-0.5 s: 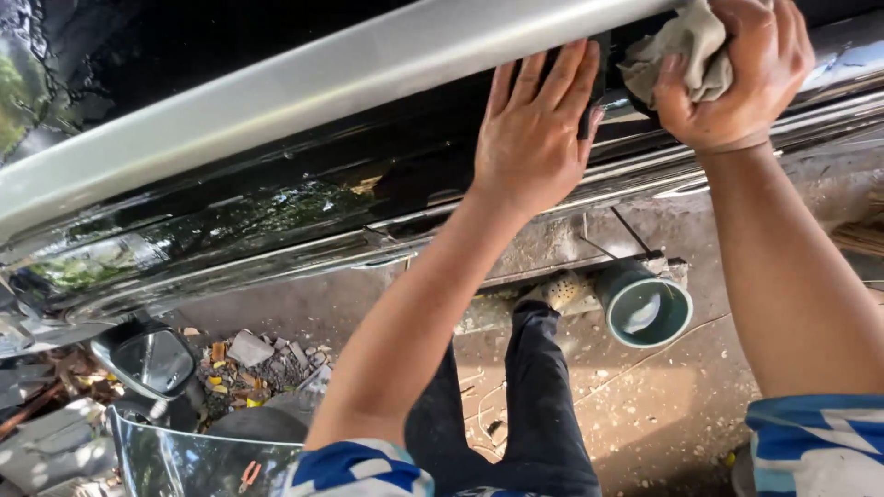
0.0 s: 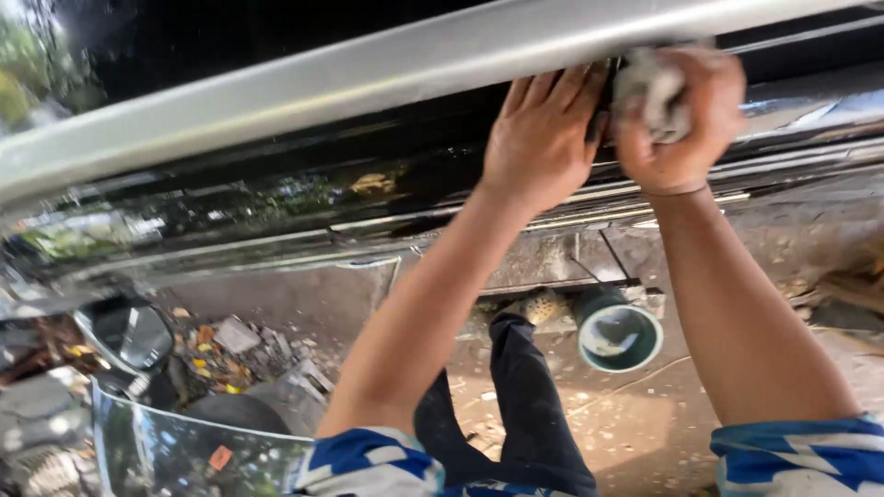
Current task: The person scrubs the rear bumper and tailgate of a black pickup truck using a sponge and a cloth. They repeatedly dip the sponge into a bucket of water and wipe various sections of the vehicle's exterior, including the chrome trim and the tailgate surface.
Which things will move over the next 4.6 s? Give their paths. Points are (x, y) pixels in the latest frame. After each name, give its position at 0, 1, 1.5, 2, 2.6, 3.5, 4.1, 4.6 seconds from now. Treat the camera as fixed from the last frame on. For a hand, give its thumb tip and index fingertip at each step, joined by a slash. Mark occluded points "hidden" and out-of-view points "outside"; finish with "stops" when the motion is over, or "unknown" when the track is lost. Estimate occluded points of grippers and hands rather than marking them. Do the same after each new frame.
crumpled beige cloth: (655, 91) (717, 72) (754, 63) (746, 67) (735, 73) (716, 69) (734, 72) outside
flat dark teal sponge pad: (602, 99) (558, 97) (424, 130) (266, 145) (360, 134) (517, 117) (498, 126) (480, 207)
left hand: (583, 116)/(576, 62) (540, 112)/(519, 71) (396, 146)/(384, 96) (255, 155)/(227, 128) (452, 153)/(456, 105) (516, 131)/(489, 89) (494, 176)/(505, 117) (443, 194)/(452, 201)
right hand: (643, 98)/(673, 65) (704, 66)/(756, 45) (744, 60)/(772, 43) unknown

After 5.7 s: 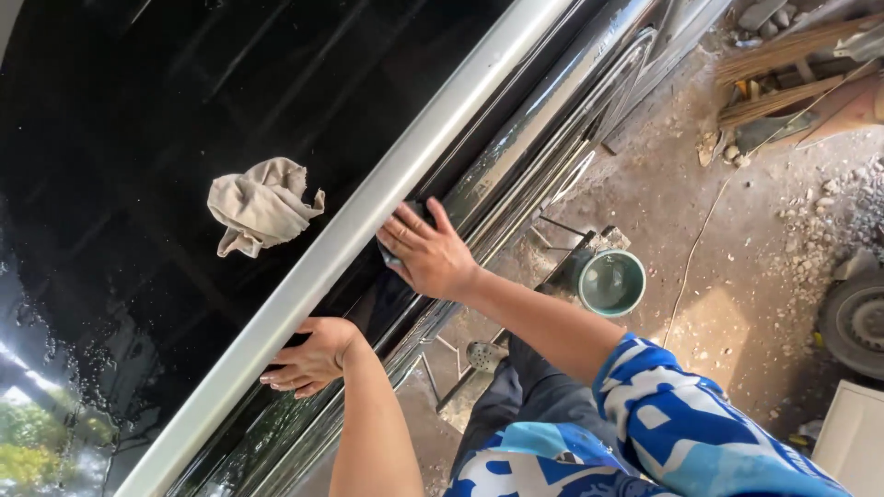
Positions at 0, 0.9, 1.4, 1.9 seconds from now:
flat dark teal sponge pad: (401, 235) (431, 208) (476, 135) hidden
right hand: (398, 254)/(389, 215) (432, 216)/(428, 172) (451, 151)/(456, 112) (463, 142)/(476, 101)

